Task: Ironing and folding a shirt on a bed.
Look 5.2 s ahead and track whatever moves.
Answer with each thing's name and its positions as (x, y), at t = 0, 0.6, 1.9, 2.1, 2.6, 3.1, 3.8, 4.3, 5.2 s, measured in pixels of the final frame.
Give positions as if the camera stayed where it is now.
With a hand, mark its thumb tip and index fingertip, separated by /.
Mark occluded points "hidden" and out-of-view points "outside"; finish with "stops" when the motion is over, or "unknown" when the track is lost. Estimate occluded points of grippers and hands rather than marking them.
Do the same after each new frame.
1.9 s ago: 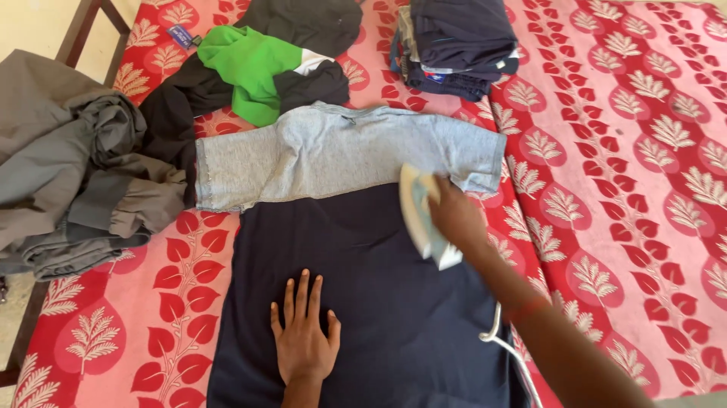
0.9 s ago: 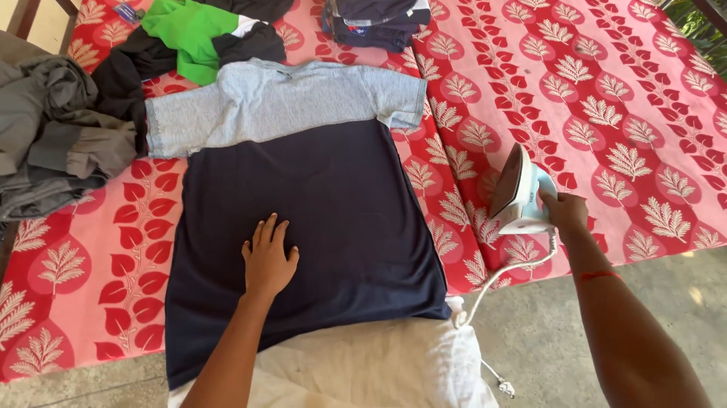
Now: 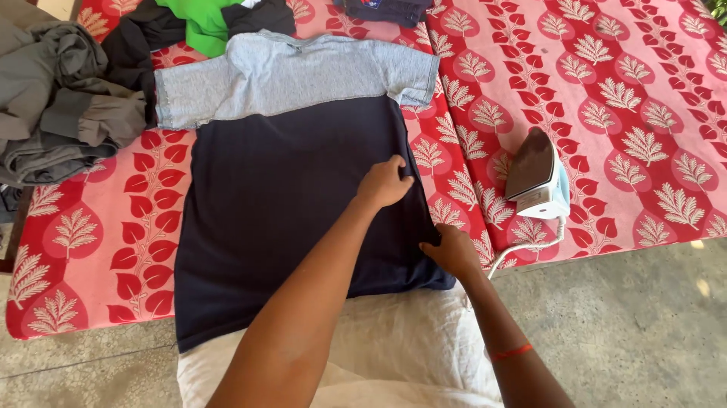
navy, grey and red T-shirt: (298, 181) (292, 189) (276, 171) (278, 181) (279, 187) (275, 185) (276, 181) (276, 185) (268, 179)
left hand: (412, 178)/(401, 165) (335, 199)/(330, 200) (335, 204)/(329, 204) (336, 202)/(329, 202) (333, 213)/(320, 209) (355, 239)/(346, 234) (365, 293)/(372, 279) (359, 288)/(362, 280) (320, 205)/(311, 208)
right hand: (422, 246)/(435, 235) (353, 201)/(370, 201) (296, 49)/(311, 56) (337, 147)/(346, 142) (328, 289)/(350, 261) (367, 311)/(366, 291) (407, 289)/(411, 277) (398, 295)/(391, 298) (328, 188)/(338, 161)

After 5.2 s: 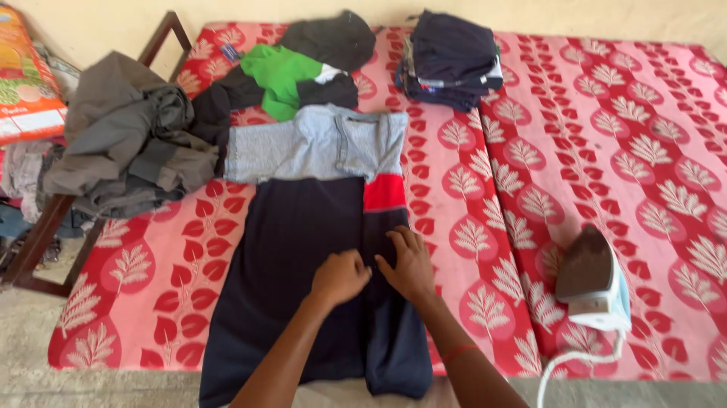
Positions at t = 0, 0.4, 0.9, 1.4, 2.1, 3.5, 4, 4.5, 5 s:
white and light blue iron: (593, 280) (593, 280) (593, 280) (593, 280) (593, 280) (593, 280) (595, 262) (533, 272) (407, 288)
navy, grey and red T-shirt: (320, 238) (332, 246) (336, 252) (326, 253) (314, 252) (326, 243) stops
left hand: (369, 272)/(359, 273) (344, 168)/(336, 162) (350, 130)/(339, 134) (339, 139)/(323, 135) (357, 209)/(354, 201) (398, 389)/(388, 376) (437, 316)/(426, 276) (443, 394)/(446, 356) (385, 329)/(378, 294)
right hand: (378, 257)/(390, 232) (365, 254)/(380, 228) (364, 253)/(381, 227) (362, 253)/(378, 228) (365, 256)/(380, 231) (442, 379)/(446, 376) (625, 271)/(627, 290) (554, 259)/(551, 247) (405, 265)/(410, 242)

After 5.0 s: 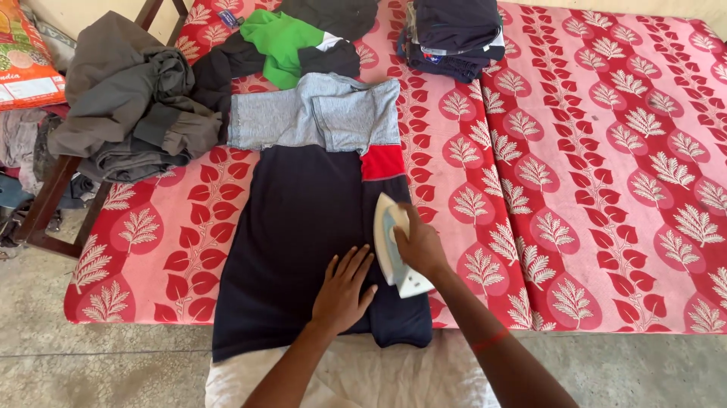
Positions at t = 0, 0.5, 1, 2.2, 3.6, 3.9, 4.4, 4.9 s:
white and light blue iron: (396, 246) (385, 232) (383, 243) (398, 291) (380, 122) (379, 136) (380, 130) (376, 176)
left hand: (375, 286)/(369, 254) (370, 284)/(364, 255) (370, 280)/(364, 252) (367, 268)/(365, 241) (360, 267)/(361, 237) (360, 269)/(361, 239) (359, 264)/(360, 234) (360, 255)/(358, 227)
right hand: (395, 227)/(401, 206) (386, 214)/(391, 193) (385, 227)/(391, 203) (407, 280)/(411, 251) (383, 104)/(391, 92) (382, 117)/(389, 104) (382, 109)/(389, 97) (378, 159)/(385, 142)

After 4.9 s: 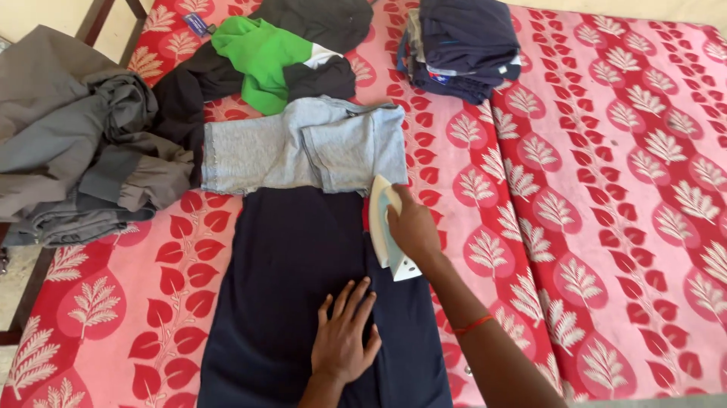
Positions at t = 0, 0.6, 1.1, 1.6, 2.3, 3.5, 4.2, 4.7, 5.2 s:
white and light blue iron: (389, 228) (407, 363) (518, 306) (530, 266) (536, 264) (536, 264) (536, 264) (536, 264) (510, 262)
left hand: (374, 328)/(370, 293) (372, 317)/(372, 287) (378, 322)/(375, 290) (376, 326)/(373, 293) (334, 173)/(313, 167) (409, 177)/(402, 149) (391, 253)/(385, 231) (423, 375)/(420, 328) (397, 378)/(393, 333)
right hand: (390, 208)/(397, 185) (405, 358)/(410, 318) (550, 303)/(544, 296) (541, 237)/(553, 226) (359, 265)/(376, 242) (363, 264)/(381, 239) (372, 278)/(387, 245) (521, 299)/(542, 290) (518, 253)/(532, 243)

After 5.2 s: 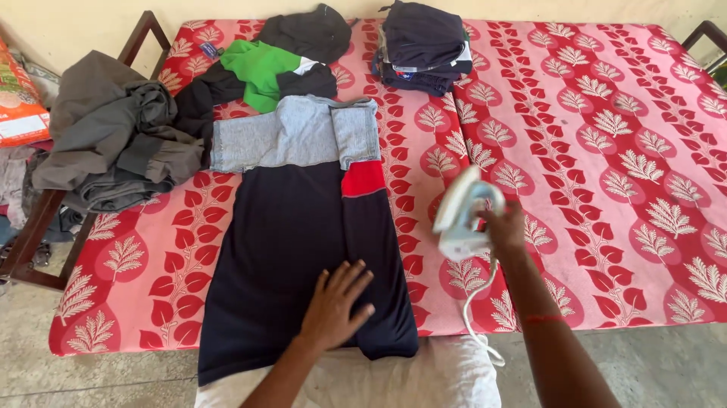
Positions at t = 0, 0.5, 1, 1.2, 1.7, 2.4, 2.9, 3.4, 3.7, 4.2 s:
white and light blue iron: (468, 214) (372, 253) (365, 220) (361, 223) (364, 261) (374, 292) (364, 214) (362, 231) (367, 296) (466, 247)
left hand: (371, 309)/(367, 272) (356, 297)/(349, 265) (354, 297)/(349, 267) (354, 296)/(349, 266) (351, 296)/(346, 268) (350, 293)/(347, 265) (351, 293)/(347, 266) (351, 293)/(348, 266) (347, 290)/(346, 265) (320, 292)/(320, 272)
right hand: (480, 213)/(494, 206) (371, 244)/(377, 222) (367, 204)/(374, 187) (363, 203)/(372, 186) (368, 248)/(375, 225) (383, 284)/(390, 257) (367, 201)/(375, 183) (365, 223)/(370, 200) (373, 297)/(378, 269) (490, 242)/(488, 237)

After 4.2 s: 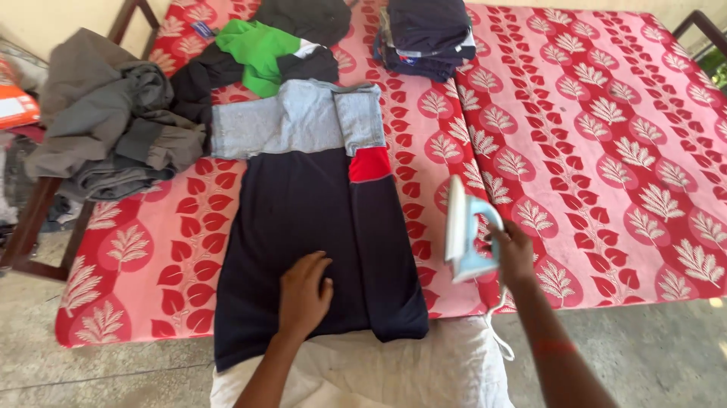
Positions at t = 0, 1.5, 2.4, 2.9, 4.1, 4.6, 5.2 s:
navy, grey and red T-shirt: (317, 211) (332, 207) (328, 204) (337, 199) (350, 199) (343, 206) (343, 210)
left hand: (328, 279)/(327, 259) (346, 264)/(334, 265) (250, 159)/(230, 158) (287, 108)/(278, 93) (308, 235)/(301, 223) (318, 332)/(297, 304) (331, 342)/(311, 304)
right hand: (492, 227)/(489, 222) (345, 302)/(353, 293) (316, 256)/(329, 250) (328, 252)/(333, 255) (342, 278)/(359, 279) (338, 297)/(343, 281) (334, 314)/(337, 308)

